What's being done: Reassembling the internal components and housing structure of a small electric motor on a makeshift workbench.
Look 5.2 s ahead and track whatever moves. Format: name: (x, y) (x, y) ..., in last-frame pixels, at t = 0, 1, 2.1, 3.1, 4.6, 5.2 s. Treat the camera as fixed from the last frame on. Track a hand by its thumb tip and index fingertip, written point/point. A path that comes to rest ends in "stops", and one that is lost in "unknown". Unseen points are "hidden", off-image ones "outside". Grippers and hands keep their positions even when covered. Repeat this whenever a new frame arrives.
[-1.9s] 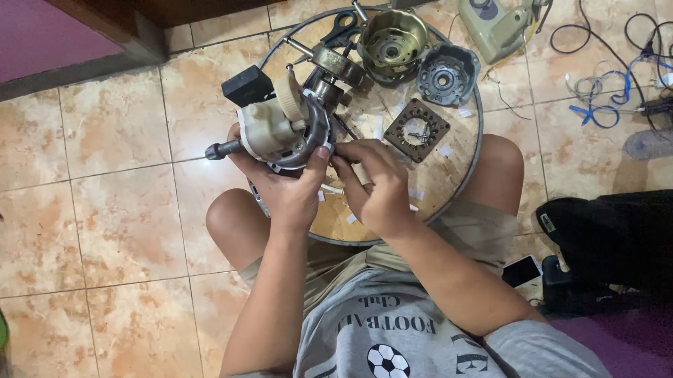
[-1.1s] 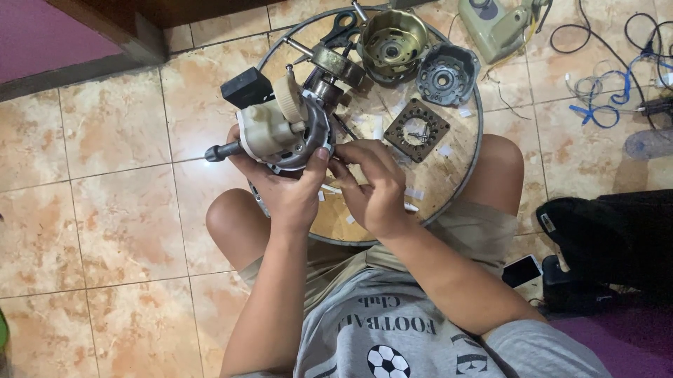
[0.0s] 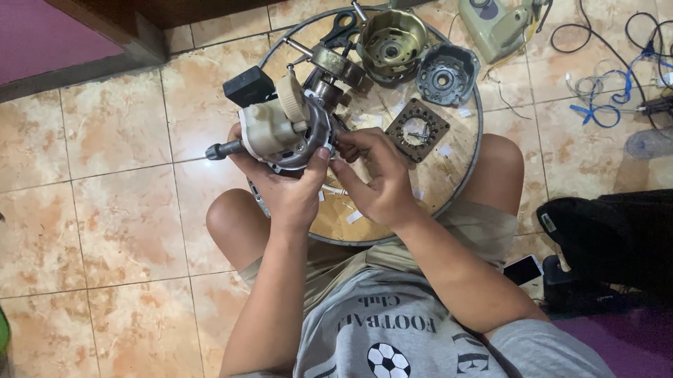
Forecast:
electric motor assembly with white gearbox: (284, 128) (273, 134) (279, 131) (275, 132) (291, 146) (281, 151)
left hand: (316, 152)/(238, 128) (317, 157)/(232, 133) (322, 157)/(238, 129) (315, 155)/(243, 136) (325, 177)/(257, 123) (309, 182)/(254, 131)
right hand: (336, 161)/(342, 138) (340, 158)/(346, 133) (338, 157)/(343, 137) (341, 147)/(340, 137) (338, 179)/(340, 132) (334, 181)/(332, 143)

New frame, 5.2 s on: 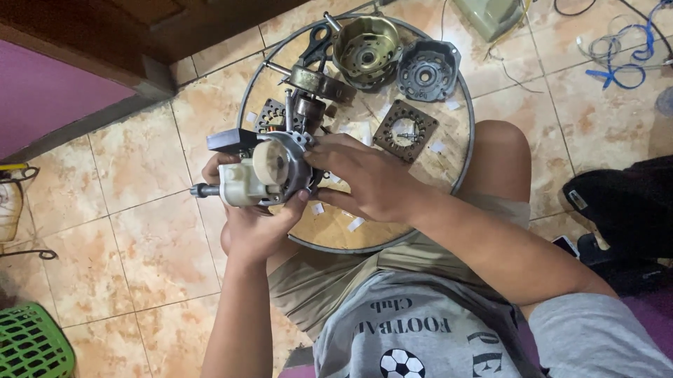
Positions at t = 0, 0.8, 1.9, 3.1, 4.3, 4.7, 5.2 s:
electric motor assembly with white gearbox: (263, 173) (266, 165) (277, 147) (273, 154) (282, 152) (269, 155) (273, 157)
left hand: (297, 198)/(237, 156) (304, 191)/(234, 149) (309, 186)/(256, 141) (333, 202)/(252, 121) (323, 188)/(261, 126) (315, 188)/(247, 129) (317, 188)/(249, 128)
right hand: (318, 196)/(308, 160) (323, 187)/(328, 155) (330, 140)/(324, 116) (336, 152)/(329, 145) (414, 120)/(414, 120) (409, 117)/(413, 125) (430, 124)/(431, 131)

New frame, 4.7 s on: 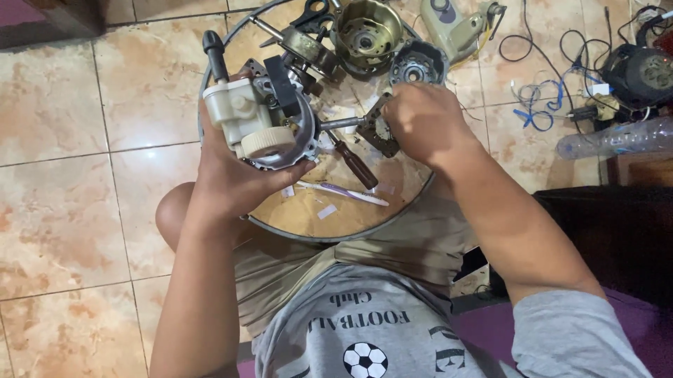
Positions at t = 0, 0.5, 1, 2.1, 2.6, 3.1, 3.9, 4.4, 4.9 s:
thin metal screw: hidden hidden hidden hidden (343, 127) (322, 134) (318, 133) (301, 161) (297, 161)
left hand: (305, 163)/(242, 84) (306, 164)/(244, 83) (310, 166)/(247, 89) (310, 169)/(253, 89) (309, 172)/(250, 89) (280, 171)/(237, 93) (297, 172)/(235, 86) (291, 167)/(242, 84) (286, 165)/(241, 83)
right hand: (394, 113)/(395, 121) (410, 123)/(408, 130) (392, 123)/(386, 125) (396, 130)/(394, 120) (339, 142)/(339, 126) (315, 153)/(320, 131) (331, 145)/(334, 121) (308, 156)/(307, 153) (313, 160)/(301, 151)

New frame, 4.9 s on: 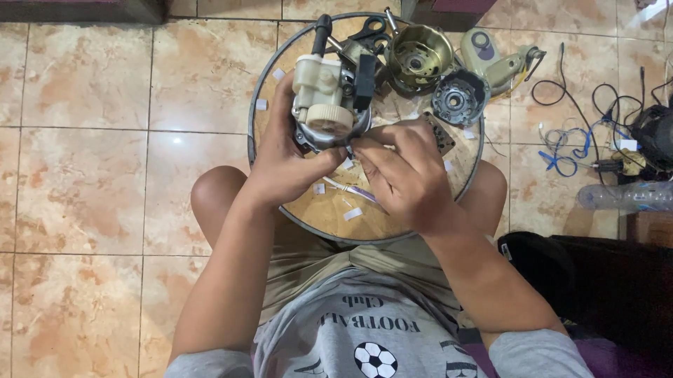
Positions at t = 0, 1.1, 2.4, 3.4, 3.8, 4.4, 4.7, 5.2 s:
left hand: (335, 154)/(312, 70) (340, 152)/(316, 71) (348, 141)/(304, 69) (359, 145)/(308, 75) (346, 142)/(303, 78) (345, 142)/(304, 87) stops
right hand: (362, 152)/(356, 141) (360, 157)/(362, 146) (351, 165)/(351, 166) (367, 159)/(364, 152) (354, 154)/(355, 146) (348, 151)/(357, 140) (348, 154)/(356, 142) (388, 148)/(389, 144)

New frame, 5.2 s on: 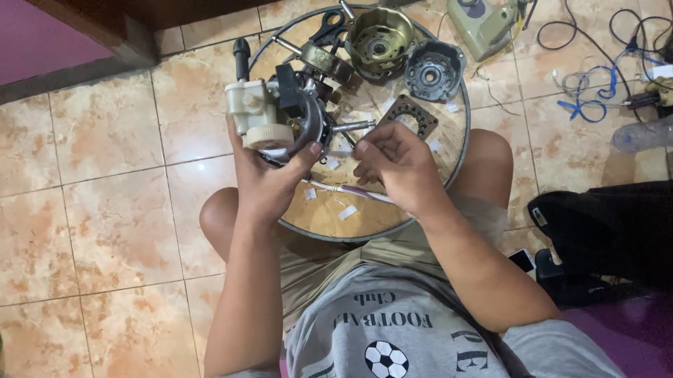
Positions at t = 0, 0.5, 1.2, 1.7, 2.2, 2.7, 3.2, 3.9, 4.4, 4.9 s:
electric motor assembly with white gearbox: (277, 113) (275, 123) (270, 121) (265, 127) (272, 128) (271, 123) stops
square slotted stator core: (408, 122) (408, 122) (408, 122) (408, 122) (396, 126) (396, 116) (379, 108) stops
thin metal screw: hidden hidden (433, 107) hidden hidden hidden hidden hidden (385, 131) (393, 137)
left hand: (319, 151)/(263, 105) (318, 161)/(268, 113) (305, 159)/(255, 108) (302, 162)/(256, 114) (308, 163)/(255, 113) (309, 159)/(252, 104) (310, 161)/(255, 103) (310, 160)/(252, 100) (315, 161)/(258, 100) (316, 161)/(262, 110)
right hand: (363, 146)/(365, 141) (365, 134)/(357, 137) (429, 119)/(427, 103) (406, 133)/(403, 121) (391, 157)/(400, 136) (395, 137)/(400, 130) (382, 126)/(387, 120) (390, 116)/(385, 113) (388, 139)/(399, 137) (398, 140)/(404, 135)

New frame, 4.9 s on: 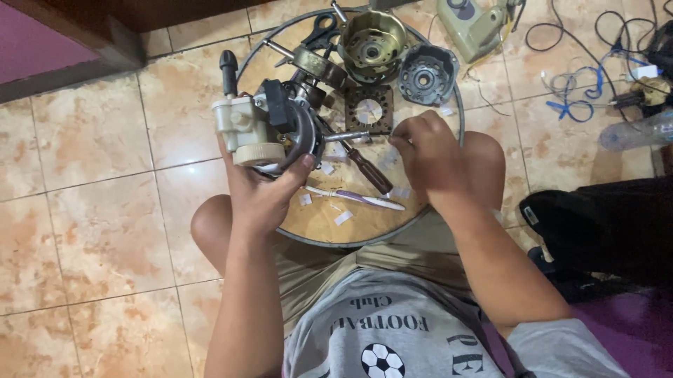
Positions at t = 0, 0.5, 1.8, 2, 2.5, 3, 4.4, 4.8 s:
thin metal screw: (387, 138) (319, 154) hidden hidden hidden hidden hidden hidden
left hand: (309, 164)/(252, 115) (308, 150)/(243, 116) (311, 142)/(244, 110) (313, 140)/(244, 108) (312, 143)/(244, 110) (312, 146)/(244, 112) (312, 154)/(252, 112) (314, 158)/(253, 116)
right hand: (392, 140)/(398, 135) (323, 163)/(328, 147) (321, 155)/(323, 146) (321, 156)/(326, 145) (322, 158)/(328, 146) (326, 151)/(327, 143) (320, 163)/(328, 142) (330, 152)/(330, 138)

